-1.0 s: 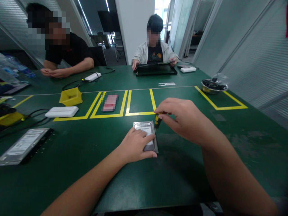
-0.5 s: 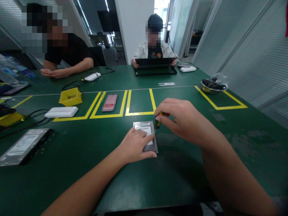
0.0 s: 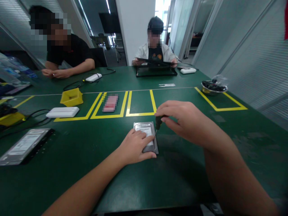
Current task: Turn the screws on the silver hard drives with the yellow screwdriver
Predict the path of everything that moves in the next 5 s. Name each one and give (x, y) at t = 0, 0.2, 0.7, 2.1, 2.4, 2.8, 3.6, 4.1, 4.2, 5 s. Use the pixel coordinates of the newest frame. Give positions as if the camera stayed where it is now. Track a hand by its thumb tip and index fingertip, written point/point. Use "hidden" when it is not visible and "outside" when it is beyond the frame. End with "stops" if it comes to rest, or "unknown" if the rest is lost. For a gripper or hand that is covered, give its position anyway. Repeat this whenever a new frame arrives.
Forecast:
yellow and black screwdriver: (158, 122) (159, 122) (158, 124) (158, 125) (158, 125) (158, 125) (158, 125) (158, 125) (158, 125) (164, 119)
right hand: (164, 117)/(157, 120) (165, 116)/(158, 120) (158, 120)/(158, 121) (157, 119)/(158, 119) (155, 119)/(157, 118) (158, 120)/(158, 120) (158, 121)/(157, 120) (156, 121)/(157, 118) (156, 121)/(157, 118) (165, 115)/(166, 115)

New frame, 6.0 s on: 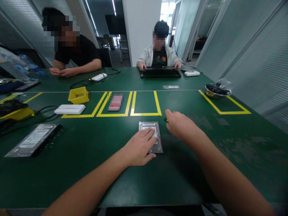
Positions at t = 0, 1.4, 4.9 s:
yellow and black screwdriver: (166, 121) (171, 127) (174, 128)
right hand: (170, 121)/(167, 118) (172, 132)/(171, 127) (235, 136)/(238, 141)

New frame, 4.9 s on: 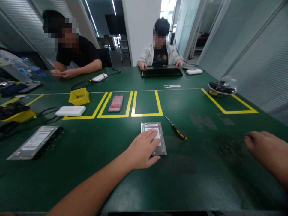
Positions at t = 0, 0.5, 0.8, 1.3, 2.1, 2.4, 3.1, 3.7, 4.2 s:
left hand: (159, 158)/(161, 142) (162, 162)/(160, 142) (159, 150)/(156, 138) (156, 148)/(159, 145) (152, 143)/(155, 142) (149, 139)/(150, 140) (145, 132)/(145, 132) (138, 139)/(137, 139) (143, 147)/(142, 148)
right hand: (242, 138)/(245, 143) (172, 157)/(168, 159) (161, 140)/(159, 143) (158, 144)/(157, 147) (160, 146)/(152, 143) (155, 153)/(152, 148) (152, 155)/(151, 153) stops

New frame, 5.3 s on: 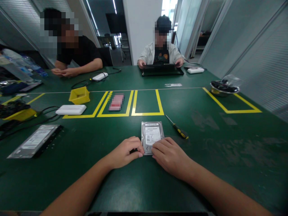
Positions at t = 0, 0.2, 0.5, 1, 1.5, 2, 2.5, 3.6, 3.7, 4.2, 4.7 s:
yellow and black screwdriver: (178, 130) (178, 130) (178, 130) (178, 130) (178, 130) (176, 127) (176, 127) (181, 121) (183, 119) (182, 115) (172, 129)
right hand: (154, 154)/(154, 154) (154, 154)/(154, 155) (154, 154)/(154, 154) (155, 154)/(154, 154) (167, 137)/(166, 136) (181, 130)/(183, 132) (182, 132)/(183, 131) (183, 122)/(185, 118) (183, 120)/(187, 115) (190, 110)/(193, 97) (176, 133)/(176, 114)

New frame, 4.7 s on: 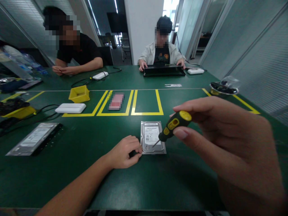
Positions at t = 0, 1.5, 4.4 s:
right hand: (175, 132)/(175, 113) (146, 139)/(143, 133) (142, 146)/(134, 143)

